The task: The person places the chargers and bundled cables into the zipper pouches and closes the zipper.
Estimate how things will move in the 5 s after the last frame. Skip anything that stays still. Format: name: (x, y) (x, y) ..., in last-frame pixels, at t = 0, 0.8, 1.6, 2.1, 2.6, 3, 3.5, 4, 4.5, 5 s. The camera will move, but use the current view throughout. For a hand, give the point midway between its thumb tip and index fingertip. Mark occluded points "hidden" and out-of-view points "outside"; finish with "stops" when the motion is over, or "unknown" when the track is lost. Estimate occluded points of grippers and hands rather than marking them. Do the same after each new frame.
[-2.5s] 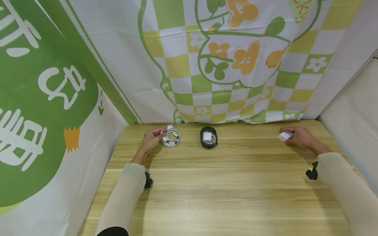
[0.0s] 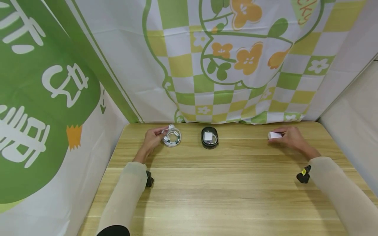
white charger block: (275, 136) (265, 134) (259, 134) (255, 134) (252, 134) (250, 133) (247, 132) (243, 131) (240, 130) (235, 131)
right hand: (263, 136) (254, 136) (248, 136) (244, 135) (241, 134) (238, 134) (236, 133) (232, 132) (229, 132) (225, 132)

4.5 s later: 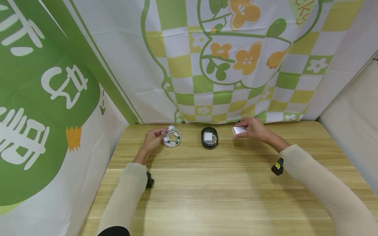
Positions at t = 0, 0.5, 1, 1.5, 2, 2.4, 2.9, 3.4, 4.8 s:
white charger block: (239, 130) (235, 131) (231, 130) (227, 130) (222, 131) (218, 131) (213, 132) (209, 133) (194, 138)
right hand: (228, 132) (224, 132) (220, 132) (216, 132) (211, 133) (207, 134) (203, 134) (199, 136) (184, 140)

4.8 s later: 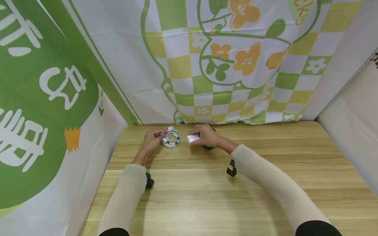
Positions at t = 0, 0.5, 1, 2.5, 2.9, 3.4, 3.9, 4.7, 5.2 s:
white charger block: (193, 138) (188, 138) (184, 137) (174, 137) stops
right hand: (184, 140) (179, 139) (175, 139) (167, 139) (166, 138) (169, 136) (169, 135) stops

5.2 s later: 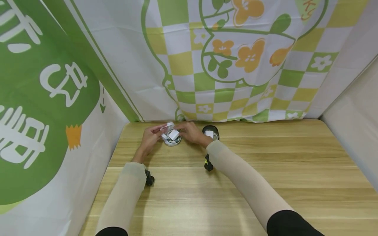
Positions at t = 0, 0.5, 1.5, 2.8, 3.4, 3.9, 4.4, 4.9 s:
left hand: (162, 127) (161, 127) (165, 128) (167, 130) (169, 131) (170, 132) stops

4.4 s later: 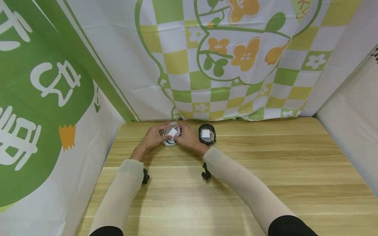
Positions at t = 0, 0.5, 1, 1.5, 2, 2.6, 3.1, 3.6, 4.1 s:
right hand: (172, 128) (171, 128) (172, 130) (173, 128) (173, 129) (173, 131) (173, 130) (176, 130) (176, 136)

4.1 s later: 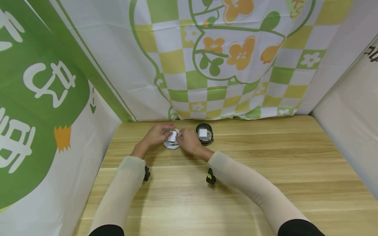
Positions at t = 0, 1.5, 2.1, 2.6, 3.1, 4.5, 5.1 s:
left hand: (169, 130) (167, 132) (170, 133) (172, 137) (171, 138) stops
right hand: (174, 136) (174, 130) (177, 142) (178, 147) stops

